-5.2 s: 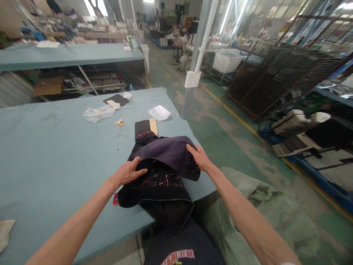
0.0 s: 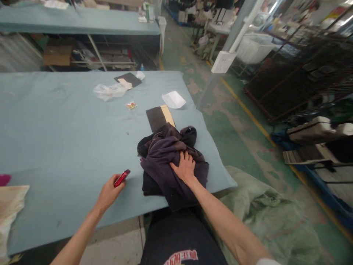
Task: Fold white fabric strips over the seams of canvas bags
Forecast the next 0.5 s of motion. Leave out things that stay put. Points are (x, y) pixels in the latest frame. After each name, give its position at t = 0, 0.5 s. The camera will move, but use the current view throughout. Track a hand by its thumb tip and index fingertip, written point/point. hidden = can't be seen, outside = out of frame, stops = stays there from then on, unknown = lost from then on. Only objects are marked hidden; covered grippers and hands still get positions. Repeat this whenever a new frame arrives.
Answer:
small red box: (122, 178) (175, 157)
left hand: (130, 176)/(126, 179) (177, 163)/(174, 154)

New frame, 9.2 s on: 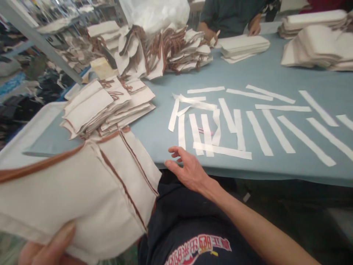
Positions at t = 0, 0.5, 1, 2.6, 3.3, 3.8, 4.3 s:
cream canvas bag with brown trim: hidden (135, 196) (194, 204) (168, 152) (175, 164) (160, 163) hidden
white fabric strip: (174, 115) (174, 115) (174, 115) (174, 115) (159, 108) (156, 115) hidden
white fabric strip: (192, 99) (192, 99) (192, 99) (192, 99) (192, 99) (192, 99) (171, 106)
right hand: (162, 163)/(167, 154) (180, 172)/(180, 172) (191, 221)/(201, 211) (187, 97)/(188, 100) (160, 112)/(160, 113) (156, 116)/(157, 115) (174, 99)/(173, 99)

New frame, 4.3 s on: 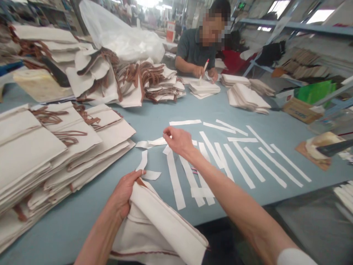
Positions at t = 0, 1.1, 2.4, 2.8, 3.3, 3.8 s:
white fabric strip: hidden (141, 255) outside outside outside outside
right hand: (163, 138)/(160, 138) (140, 243)/(159, 259) outside outside outside outside

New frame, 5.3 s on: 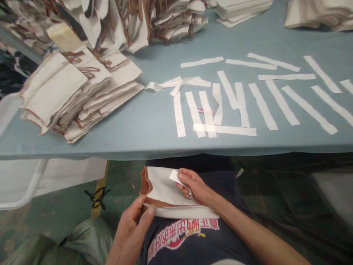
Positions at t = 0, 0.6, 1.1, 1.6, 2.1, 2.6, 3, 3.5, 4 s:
cream canvas bag with brown trim: (168, 193) (182, 184) (187, 189) (184, 181) (182, 180) (183, 177) (182, 177) (178, 192) (170, 207)
white fabric strip: (178, 178) (191, 174) (188, 165) (184, 162) (180, 163) (180, 163) (186, 173) (194, 202) (179, 237)
left hand: (157, 200)/(160, 200) (173, 171)/(183, 168) (182, 169)/(185, 177) (183, 164)/(181, 175) (177, 167)/(182, 167) (176, 168)/(181, 164) (177, 168)/(184, 177) (169, 170)/(170, 189) (157, 181)/(161, 195)
right hand: (177, 172)/(180, 179) (190, 174)/(198, 188) (184, 164)/(194, 170) (180, 160)/(190, 163) (177, 162)/(188, 166) (178, 162)/(189, 167) (173, 161)/(187, 168) (176, 156)/(189, 170) (155, 200)/(176, 178)

